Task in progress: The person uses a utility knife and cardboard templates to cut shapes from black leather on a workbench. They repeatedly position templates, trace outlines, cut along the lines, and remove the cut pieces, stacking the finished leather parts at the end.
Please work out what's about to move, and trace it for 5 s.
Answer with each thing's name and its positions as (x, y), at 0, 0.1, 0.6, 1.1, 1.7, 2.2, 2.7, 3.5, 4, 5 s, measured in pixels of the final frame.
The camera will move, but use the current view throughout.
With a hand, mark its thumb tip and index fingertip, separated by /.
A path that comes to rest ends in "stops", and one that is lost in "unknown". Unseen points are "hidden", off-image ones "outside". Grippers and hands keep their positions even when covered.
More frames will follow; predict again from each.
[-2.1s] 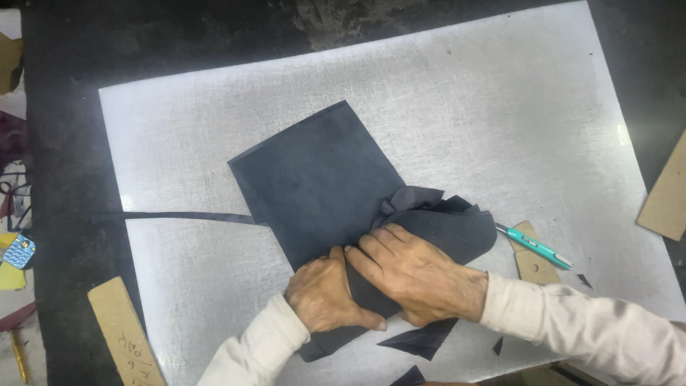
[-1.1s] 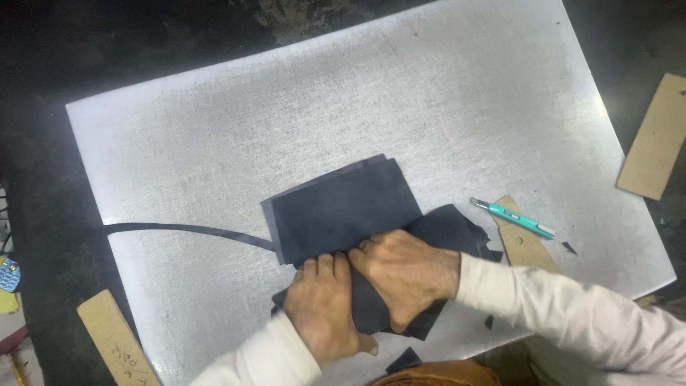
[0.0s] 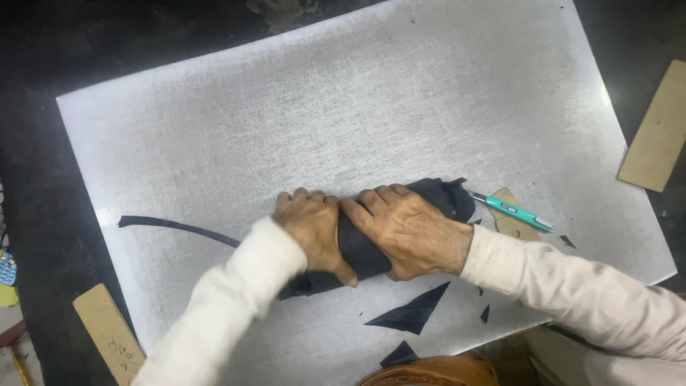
black leather sheet bundle: (359, 238) (350, 226) (350, 231) (330, 284) (186, 279) (263, 255) (294, 271) (267, 286) (282, 281) (274, 276)
thin black leather strip: (193, 229) (193, 229) (193, 229) (193, 229) (295, 269) (330, 330) (212, 301) (210, 256) (248, 305) (206, 330)
left hand: (344, 284)/(324, 230) (368, 289)/(336, 254) (340, 258)/(341, 206) (287, 354)/(288, 281) (252, 312)/(145, 277) (311, 264)/(254, 215) (327, 303)/(281, 240) (248, 200)/(246, 194) (282, 281)/(276, 282) (299, 277)/(295, 286)
right hand: (386, 263)/(348, 195) (384, 251)/(353, 188) (384, 257)/(352, 199) (398, 259)/(388, 242) (352, 261)/(351, 259) (384, 337)/(379, 345) (305, 270)/(296, 267) (276, 258)/(276, 251) (311, 266)/(311, 258) (324, 281)/(310, 269)

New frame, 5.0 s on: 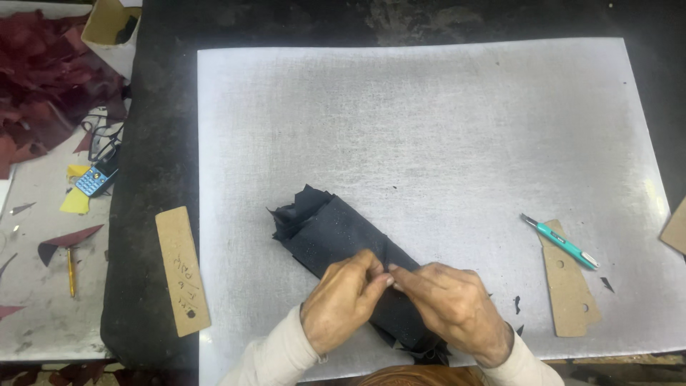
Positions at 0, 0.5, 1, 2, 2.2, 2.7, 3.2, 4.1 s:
black leather sheet bundle: (362, 268) (366, 264) (357, 260) (370, 281) (364, 265) (356, 263) (345, 281) (338, 289)
thin black leather strip: (386, 263) (390, 261) (383, 253) (375, 275) (371, 261) (368, 259) (347, 295) (335, 293)
left hand: (385, 275)/(378, 282) (374, 280)/(375, 289) (361, 300)/(354, 279) (332, 303)/(324, 303) (333, 275)/(330, 293) (356, 275)/(362, 287) (341, 308)/(330, 295) (327, 325)/(324, 322)
right hand: (405, 286)/(398, 271) (388, 284)/(378, 269) (373, 282)/(371, 270) (397, 267)/(412, 278) (403, 268)/(411, 270) (374, 275)/(367, 266) (364, 295)/(346, 285) (380, 274)/(368, 269)

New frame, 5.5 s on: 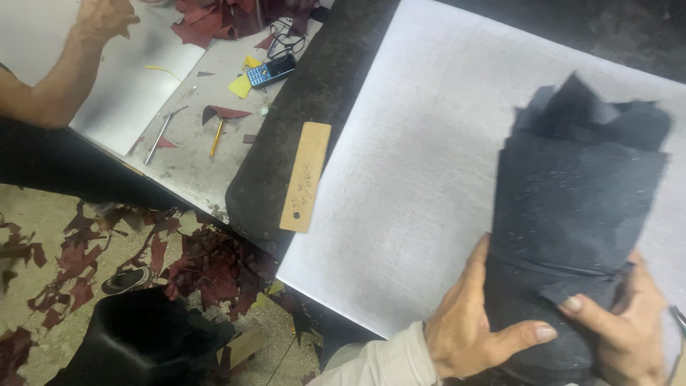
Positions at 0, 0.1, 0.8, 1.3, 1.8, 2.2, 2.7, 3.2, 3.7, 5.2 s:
black leather sheet bundle: (568, 236) (583, 209) (530, 212) (488, 221) (505, 216) (533, 217) (533, 217) (540, 224) (546, 228) (536, 238)
thin black leather strip: (557, 270) (573, 243) (520, 212) (473, 222) (504, 213) (551, 215) (551, 215) (565, 227) (568, 228) (553, 253)
small white chalk piece: (265, 110) (265, 110) (265, 110) (288, 153) (263, 139) (466, 268) (615, 312) (530, 276) (641, 264) (647, 275)
left hand: (543, 333)/(487, 238) (519, 324)/(488, 248) (271, 162)/(273, 153) (296, 164)/(292, 157) (267, 160)/(266, 155) (401, 276)/(403, 259) (496, 258)/(469, 203) (486, 268)/(547, 196) (525, 272)/(537, 217) (515, 296)/(565, 223)
right hand: (568, 295)/(584, 238) (570, 266)/(590, 230) (507, 246)/(584, 211) (474, 249)/(546, 224) (464, 271)/(535, 250) (494, 338)/(537, 276) (531, 308)/(535, 288) (472, 296)/(473, 279) (553, 293)/(571, 284) (585, 293)/(596, 287)

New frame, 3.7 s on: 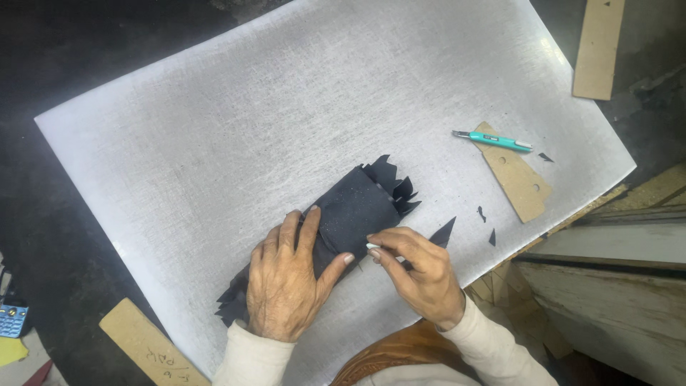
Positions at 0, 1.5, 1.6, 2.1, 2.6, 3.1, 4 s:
black leather sheet bundle: (319, 238) (324, 250) (327, 249) (349, 235) (347, 233) (320, 265) (263, 285)
thin black leather strip: (325, 238) (340, 262) (342, 260) (356, 241) (354, 242) (324, 270) (268, 293)
small white chalk piece: (373, 247) (385, 239) (384, 235) (395, 198) (399, 201) (356, 230) (281, 279)
left hand: (351, 259)/(313, 213) (367, 276)/(329, 199) (367, 272)/(324, 199) (377, 251)/(308, 210) (375, 253)/(304, 211) (344, 284)/(281, 212) (308, 292)/(227, 238)
right hand: (377, 256)/(376, 240) (387, 236)/(387, 222) (386, 232)/(385, 218) (376, 199)/(376, 185) (375, 201)/(376, 189) (352, 219)/(350, 203) (293, 252)/(286, 238)

